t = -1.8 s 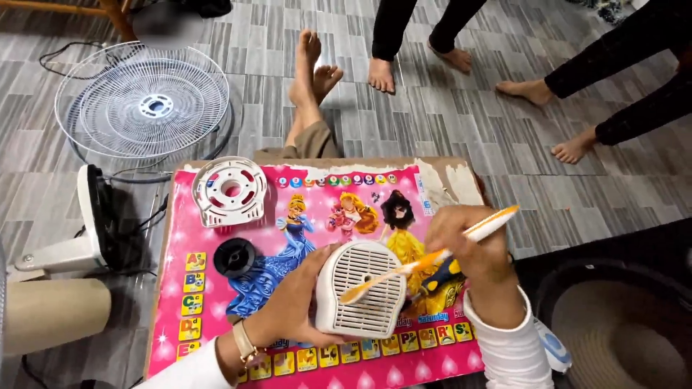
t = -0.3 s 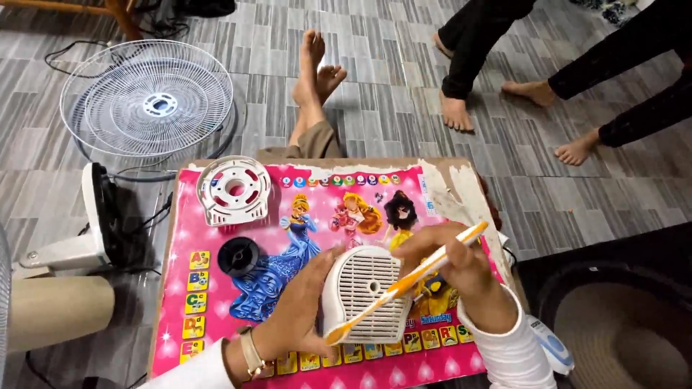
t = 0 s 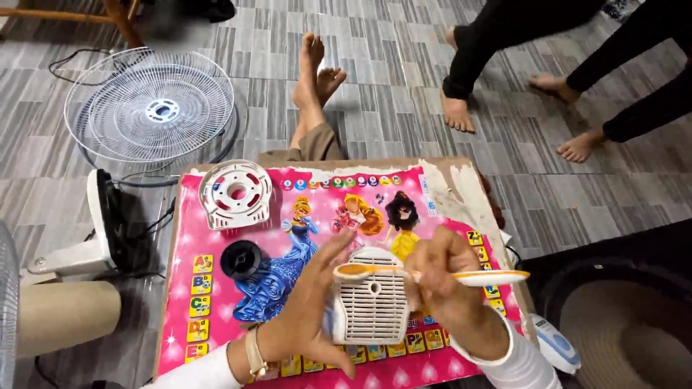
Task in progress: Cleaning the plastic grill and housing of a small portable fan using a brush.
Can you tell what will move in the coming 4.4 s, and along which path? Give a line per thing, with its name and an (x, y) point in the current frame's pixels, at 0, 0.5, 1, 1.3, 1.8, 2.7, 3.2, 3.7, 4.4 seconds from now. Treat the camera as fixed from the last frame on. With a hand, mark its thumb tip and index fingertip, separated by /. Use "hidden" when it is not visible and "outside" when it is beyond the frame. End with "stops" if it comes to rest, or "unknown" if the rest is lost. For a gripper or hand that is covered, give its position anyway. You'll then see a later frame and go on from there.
white slotted fan motor housing: (371, 297) (374, 319) (374, 326) (376, 328) (371, 327) stops
orange and white toothbrush: (432, 277) (455, 313) (446, 313) (455, 307) (435, 328) (436, 339) (447, 323) (448, 351) (460, 381)
left hand: (357, 378)/(360, 259) (365, 386)/(344, 275) (355, 375)/(350, 285) (354, 374)/(355, 290) (346, 373)/(361, 268) (350, 368)/(360, 269) (351, 367)/(356, 272) stops
right hand: (429, 275)/(433, 268) (394, 304)/(405, 286) (379, 301)/(403, 297) (391, 294)/(404, 285) (361, 307)/(359, 293) (367, 292)/(363, 283) (363, 317)/(359, 313) (362, 337)/(357, 330) (371, 366)/(359, 361)

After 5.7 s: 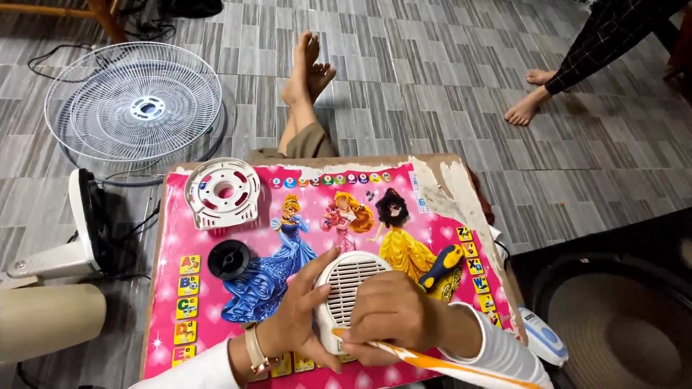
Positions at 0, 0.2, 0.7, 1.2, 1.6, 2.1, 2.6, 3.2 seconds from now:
left hand: (346, 369)/(335, 289) (343, 369)/(334, 296) (343, 367)/(334, 294) (346, 364)/(334, 293) (345, 365)/(334, 293) (345, 366)/(334, 291) (343, 358)/(343, 318) (343, 360)/(338, 328)
right hand: (343, 341)/(356, 337) (344, 346)/(353, 344) (345, 350)/(355, 350) (343, 355)/(349, 353) (342, 358)/(351, 355) (343, 352)/(353, 349) (346, 363)/(358, 359) (360, 365)/(365, 365)

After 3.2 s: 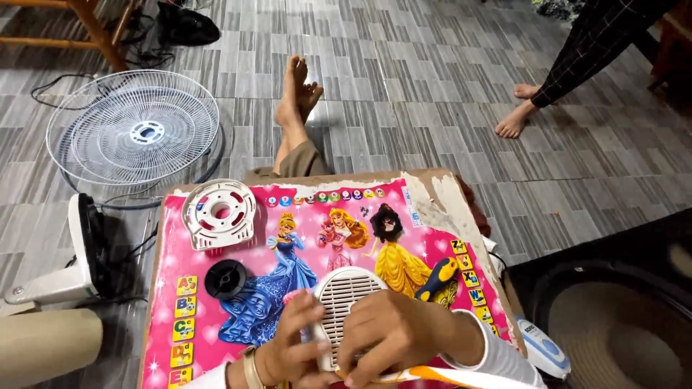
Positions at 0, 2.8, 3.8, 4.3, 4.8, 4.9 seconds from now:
white slotted fan motor housing: (350, 319) (344, 290) (349, 309) (343, 306) stops
orange and white toothbrush: (435, 374) hidden (439, 340) (402, 352) stops
left hand: (338, 377)/(331, 343) (319, 286)/(334, 281) (340, 366)/(331, 317) (325, 356)/(318, 292) (326, 362)/(311, 281) (326, 362)/(312, 280)
right hand: (351, 380)/(356, 381) (396, 284)/(395, 290) (350, 358)/(358, 345) (338, 335)/(335, 322) (333, 324)/(333, 312) (336, 330)/(337, 318)

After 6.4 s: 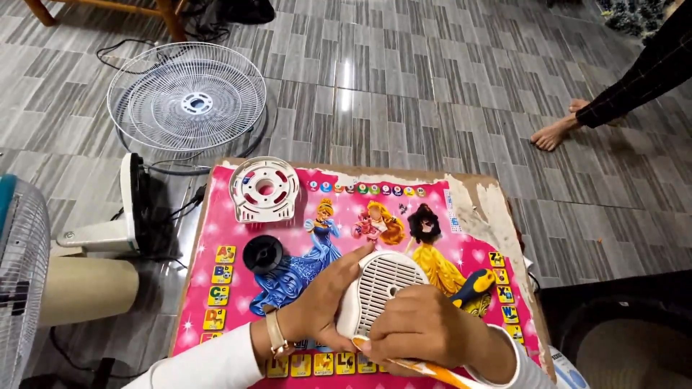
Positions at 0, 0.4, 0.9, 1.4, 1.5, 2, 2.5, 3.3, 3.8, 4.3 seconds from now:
white slotted fan motor housing: (383, 301) (383, 302) (387, 283) (389, 279) (397, 299) (406, 339) (405, 340) (406, 338) stops
orange and white toothbrush: (441, 374) (445, 371) (489, 327) (448, 345) (482, 352) (478, 354) (462, 361) (481, 357) (480, 330) (456, 328)
left hand: (362, 350)/(364, 267) (361, 351)/(364, 267) (347, 298)/(359, 250) (378, 331)/(356, 249) (374, 348)/(371, 264) (372, 371)/(388, 279) (371, 373)/(390, 278) (375, 372)/(393, 277) (376, 371)/(392, 275) (365, 323)/(363, 276)
right hand: (373, 356)/(375, 352) (376, 351)/(383, 350) (404, 325)/(412, 319) (379, 317)/(378, 307) (394, 324)/(391, 313) (389, 318)/(398, 317) (386, 322)/(396, 326) (395, 319)/(408, 314) (411, 326)/(414, 316) (402, 308)/(417, 306)

